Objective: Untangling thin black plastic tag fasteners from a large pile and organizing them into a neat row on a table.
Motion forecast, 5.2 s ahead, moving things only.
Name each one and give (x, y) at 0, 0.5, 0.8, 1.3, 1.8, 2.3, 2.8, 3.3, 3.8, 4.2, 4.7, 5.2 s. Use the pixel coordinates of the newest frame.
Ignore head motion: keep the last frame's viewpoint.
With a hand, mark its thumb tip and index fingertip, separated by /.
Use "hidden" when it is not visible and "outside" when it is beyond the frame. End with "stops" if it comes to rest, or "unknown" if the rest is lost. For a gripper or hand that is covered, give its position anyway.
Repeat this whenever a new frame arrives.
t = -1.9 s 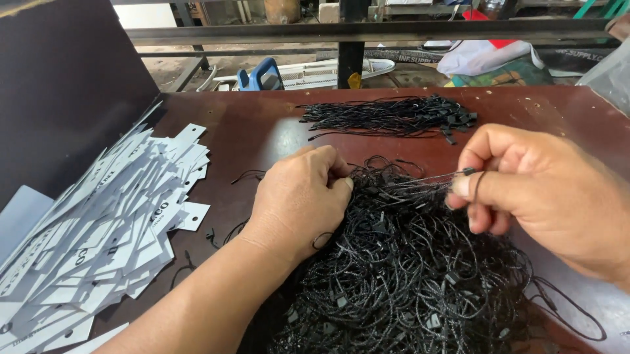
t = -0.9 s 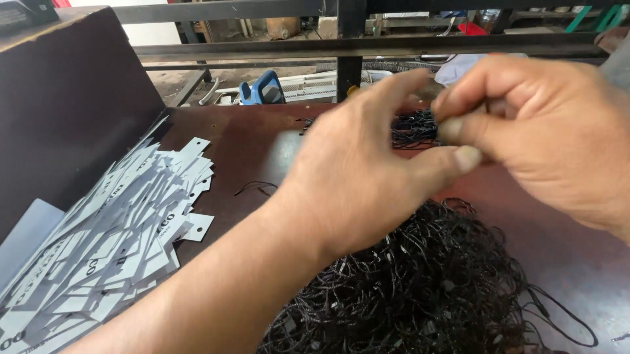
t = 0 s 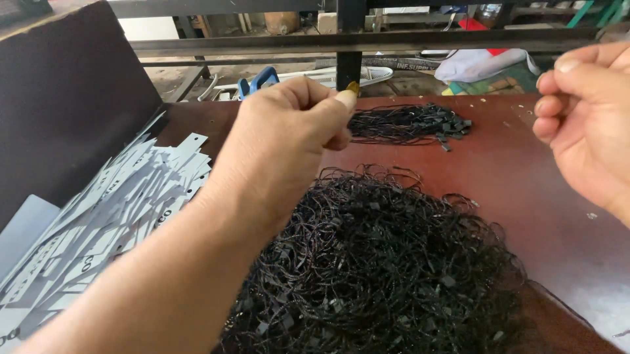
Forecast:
black tag fastener: (453, 79) (379, 159) (386, 153) (386, 147) (387, 146) (387, 146) (387, 146) hidden hidden hidden hidden hidden
black tag fastener: hidden hidden hidden hidden hidden hidden hidden (394, 183) (411, 145) (407, 130) (384, 148) (386, 144)
left hand: (351, 103)/(344, 132) (303, 150)/(304, 158) (308, 148)/(312, 156) (308, 143)/(312, 148) (323, 153)/(339, 164) (326, 147)/(333, 148) (354, 190)/(351, 186) (352, 188)/(347, 188) (420, 165)/(405, 128) (323, 134)/(328, 149) (315, 147)/(316, 152) (312, 138)/(315, 146)
right hand: (561, 72)/(566, 62) (454, 155)/(450, 162) (462, 148)/(455, 157) (458, 142)/(465, 149) (462, 154)/(439, 156) (458, 151)/(438, 150) (436, 204)/(427, 202) (407, 176)/(410, 191) (421, 135)/(421, 148) (488, 123)/(484, 130) (455, 145)/(455, 150) (452, 140)/(459, 147)

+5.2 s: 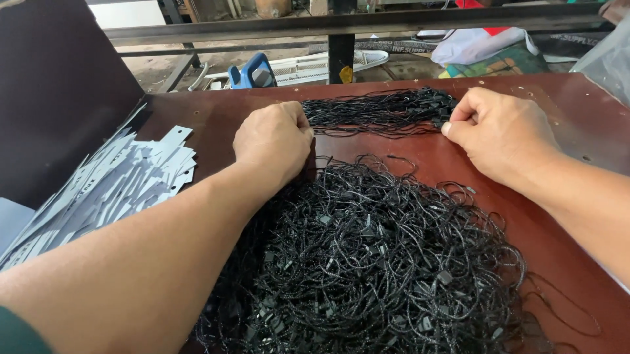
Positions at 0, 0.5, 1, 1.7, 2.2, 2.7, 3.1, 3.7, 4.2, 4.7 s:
black tag fastener: hidden hidden hidden (417, 177) (413, 169) (387, 153) (420, 116) (379, 142) (392, 132) (383, 129)
left hand: (300, 129)/(304, 136) (293, 127)/(300, 134) (361, 182)/(355, 193) (343, 145)/(346, 153) (251, 184)/(250, 193) (370, 151)/(379, 142) (389, 145)/(389, 167) (296, 142)/(303, 151) (308, 134)/(312, 127) (322, 122)/(318, 131)
right hand: (448, 126)/(455, 133) (460, 114)/(457, 124) (424, 183)/(416, 190) (439, 186)/(437, 188) (442, 175)/(438, 176) (371, 172)/(381, 154) (446, 76)/(447, 87) (454, 135)/(448, 147) (468, 128)/(462, 123) (444, 122)/(448, 131)

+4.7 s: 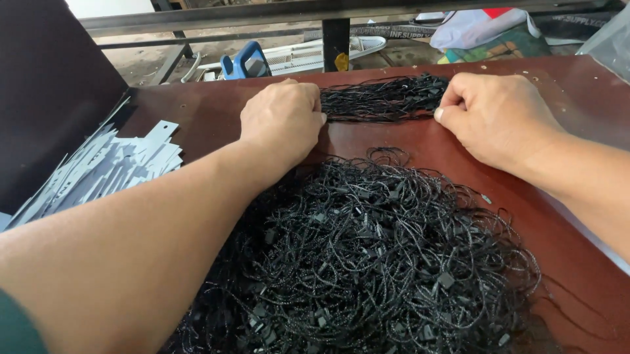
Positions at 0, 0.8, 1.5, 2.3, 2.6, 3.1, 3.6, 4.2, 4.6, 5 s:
black tag fastener: hidden (400, 181) (416, 170) (440, 111) (401, 103) (378, 125) (378, 127) (369, 132) (379, 131) (376, 128)
left hand: (315, 113)/(311, 123) (354, 177)/(344, 187) (358, 185)/(348, 189) (446, 132)/(415, 96) (317, 106)/(316, 133) (293, 129)/(300, 136) (292, 125)/(299, 133) (294, 123)/(318, 115) (307, 140)/(306, 141) (291, 119)/(295, 124)
right hand: (444, 111)/(448, 121) (418, 184)/(409, 188) (446, 167)/(425, 163) (456, 93)/(447, 86) (503, 91)/(495, 91) (462, 119)/(451, 129) (460, 118)/(452, 122) (418, 167)/(401, 162) (431, 174)/(420, 177) (455, 152)/(430, 157)

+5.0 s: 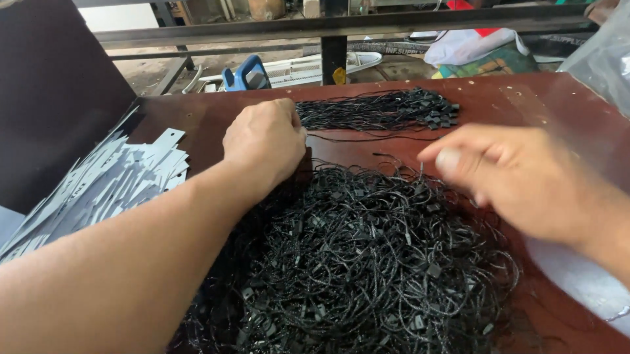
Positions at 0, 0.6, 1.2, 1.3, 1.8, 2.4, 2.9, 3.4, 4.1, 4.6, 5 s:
black tag fastener: (372, 139) (388, 140) hidden hidden hidden hidden hidden hidden hidden hidden hidden
black tag fastener: hidden hidden hidden hidden hidden hidden hidden hidden (433, 190) (456, 124) (468, 84)
left hand: (293, 129)/(297, 133) (361, 139)/(328, 88) (341, 112)/(321, 102) (340, 112)/(321, 104) (285, 92)/(281, 77) (346, 155)/(325, 148) (343, 138)/(325, 141) (358, 182)/(351, 183) (351, 177)/(348, 163) (420, 165)/(417, 188) (433, 148)/(421, 81)
right hand: (445, 161)/(422, 165) (421, 139)/(424, 89) (424, 114)/(423, 86) (427, 110)/(425, 87) (457, 115)/(449, 89) (449, 150)/(445, 130) (452, 146)/(443, 135) (440, 194)/(425, 175) (461, 190)/(452, 174) (500, 85)/(486, 70) (518, 42)/(492, 38)

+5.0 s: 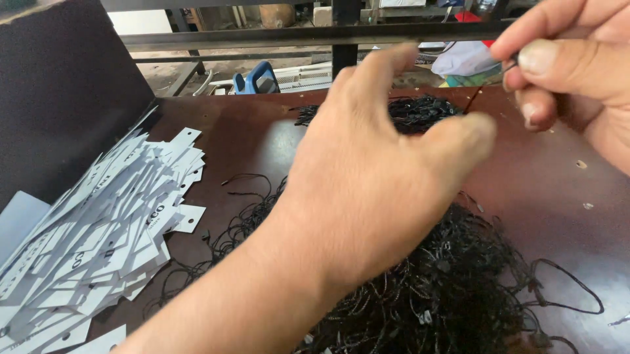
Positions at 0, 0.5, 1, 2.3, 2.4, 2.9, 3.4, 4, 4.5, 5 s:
black tag fastener: (480, 88) (396, 128) (390, 134) (381, 135) (381, 135) (381, 135) (381, 135) (381, 135) hidden hidden
black tag fastener: hidden hidden hidden (407, 202) (419, 195) (452, 167) (471, 168) (479, 163) (463, 147) (473, 91)
left hand: (451, 142)/(436, 84) (317, 129)/(324, 138) (327, 133)/(323, 137) (373, 180)/(370, 187) (373, 180)/(369, 187) (371, 178)/(369, 187) (370, 179)/(368, 187) (404, 198)/(371, 198) (433, 167)/(395, 126) (388, 137)/(383, 156)
right hand: (530, 51)/(505, 46) (478, 127)/(475, 125) (458, 131)/(457, 133) (421, 209)/(417, 209) (437, 197)/(434, 199) (474, 159)/(454, 150) (484, 165)/(497, 163) (518, 136)/(495, 135) (495, 102)/(487, 103) (567, 41)/(549, 26)

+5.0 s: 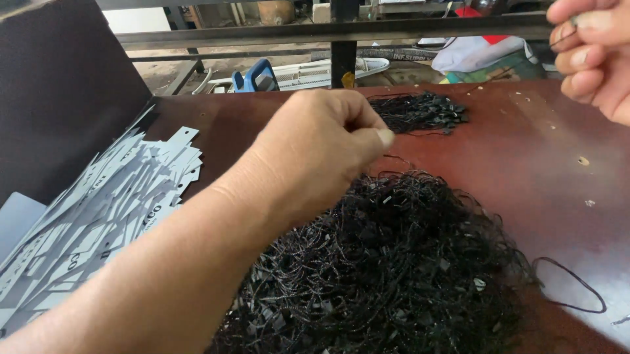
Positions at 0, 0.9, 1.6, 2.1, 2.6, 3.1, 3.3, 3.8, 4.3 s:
black tag fastener: (472, 87) (388, 142) (386, 132) (390, 131) (365, 134) (365, 134) (365, 134) hidden hidden
black tag fastener: hidden hidden hidden hidden hidden (391, 171) (431, 143) (439, 148) (388, 148)
left hand: (386, 136)/(381, 155) (312, 135)/(315, 145) (318, 130)/(316, 135) (318, 128)/(314, 126) (346, 145)/(343, 145) (342, 172)/(343, 175) (345, 175)/(340, 177) (431, 151)/(418, 157) (363, 139)/(367, 152)
right hand: (569, 34)/(550, 19) (456, 139)/(453, 140) (452, 125)/(457, 135) unknown

